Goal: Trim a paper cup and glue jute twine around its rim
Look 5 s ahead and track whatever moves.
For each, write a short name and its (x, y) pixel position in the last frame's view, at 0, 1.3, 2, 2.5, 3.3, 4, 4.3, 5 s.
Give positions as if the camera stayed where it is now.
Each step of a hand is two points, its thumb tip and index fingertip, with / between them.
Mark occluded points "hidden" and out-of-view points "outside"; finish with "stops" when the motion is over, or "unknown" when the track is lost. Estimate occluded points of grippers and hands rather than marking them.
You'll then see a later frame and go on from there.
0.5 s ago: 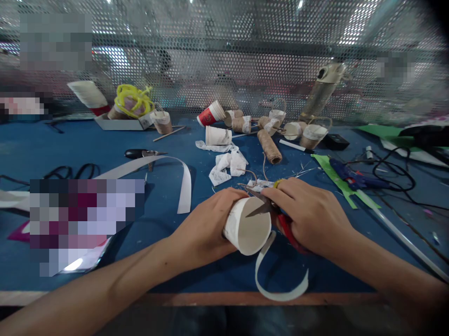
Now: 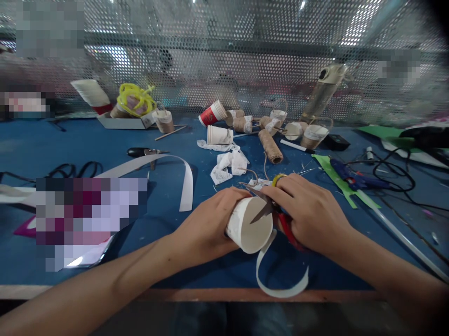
white paper cup: (250, 224) (249, 225) (252, 219) (243, 204) (245, 207) (247, 210) (245, 211) (249, 215)
red and yellow scissors: (278, 209) (276, 209) (292, 204) (320, 181) (311, 197) (299, 196) (291, 199) (272, 206)
left hand: (250, 238)/(255, 204) (249, 236)/(255, 203) (246, 235)/(254, 197) (259, 231)/(250, 191) (262, 244)/(252, 191) (262, 244)/(255, 196) (259, 243)/(254, 196) (254, 240)/(256, 200)
right hand: (280, 199)/(262, 192) (278, 202)/(262, 192) (274, 197)/(272, 194) (294, 175)/(290, 169) (271, 203)/(280, 198) (274, 196)/(274, 187) (276, 190)/(272, 188) (278, 200)/(256, 192)

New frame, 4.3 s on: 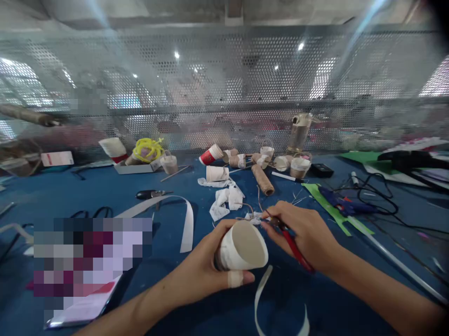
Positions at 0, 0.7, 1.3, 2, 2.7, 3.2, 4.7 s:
white paper cup: (241, 247) (246, 252) (248, 255) (249, 259) (249, 262) (250, 268) (245, 253)
red and yellow scissors: (284, 232) (270, 240) (271, 241) (272, 244) (272, 245) (272, 248) (271, 243)
left hand: (256, 281)/(249, 231) (253, 280)/(251, 236) (253, 284)/(257, 238) (254, 288)/(258, 241) (256, 298)/(259, 243) (259, 310)/(263, 248) (250, 281)/(247, 231)
right hand: (270, 224)/(266, 222) (275, 234)/(253, 227) (272, 232)/(256, 230) (270, 233)/(258, 234) (270, 230)/(258, 232) (267, 232)/(258, 235) (274, 232)/(255, 228)

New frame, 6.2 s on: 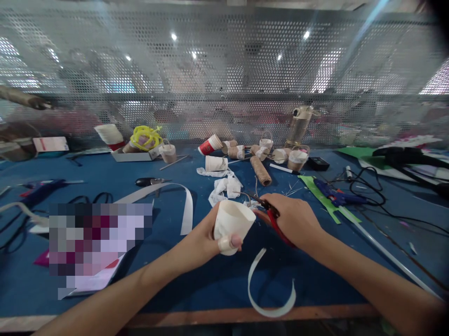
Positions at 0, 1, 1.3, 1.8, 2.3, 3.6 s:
white paper cup: (233, 226) (240, 232) (242, 237) stops
red and yellow scissors: (270, 212) (266, 226) (267, 226) (266, 226) stops
left hand: (247, 237)/(241, 215) (251, 255)/(242, 215) (252, 262)/(247, 218) (253, 265)/(249, 220) (254, 266)/(250, 220) (251, 265)/(252, 228)
right hand: (257, 209)/(260, 204) (269, 218)/(254, 212) (266, 214)/(256, 213) (268, 214)/(255, 212) (267, 214)/(256, 214) (264, 215)/(255, 216)

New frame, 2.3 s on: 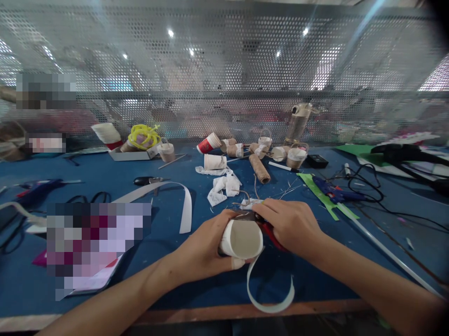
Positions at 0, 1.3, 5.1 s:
red and yellow scissors: (264, 224) (262, 226) (263, 206)
left hand: (252, 264)/(248, 218) (250, 263)/(250, 226) (247, 249)/(248, 216)

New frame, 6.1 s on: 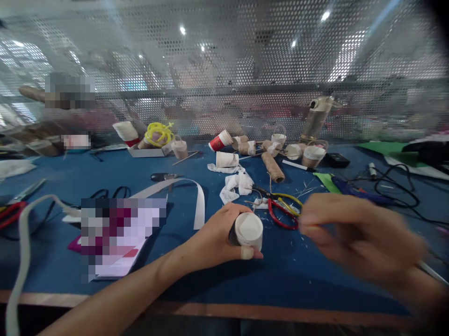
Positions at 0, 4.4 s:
left hand: (262, 261)/(254, 218) (259, 248)/(251, 216)
right hand: (301, 227)/(291, 221) (318, 174)/(313, 173)

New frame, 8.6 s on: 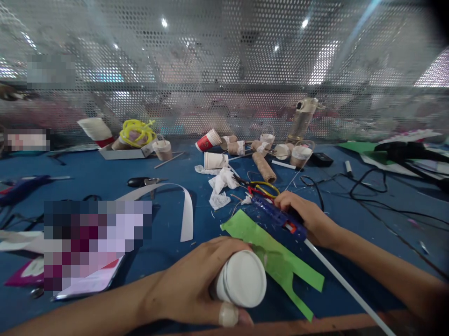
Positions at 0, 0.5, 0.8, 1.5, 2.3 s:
white paper cup: (240, 279) (227, 245) (226, 239) stops
blue hot glue gun: (279, 216) (296, 195) (298, 196) (300, 204) (303, 214)
left hand: (252, 334)/(258, 269) (239, 252)/(239, 232) (235, 241)/(235, 223) (231, 230)/(231, 217) (234, 232)/(231, 217)
right hand: (281, 221)/(286, 217) (280, 207)/(288, 200) (277, 212)/(285, 206) (283, 217)/(286, 226) (282, 220)/(288, 221)

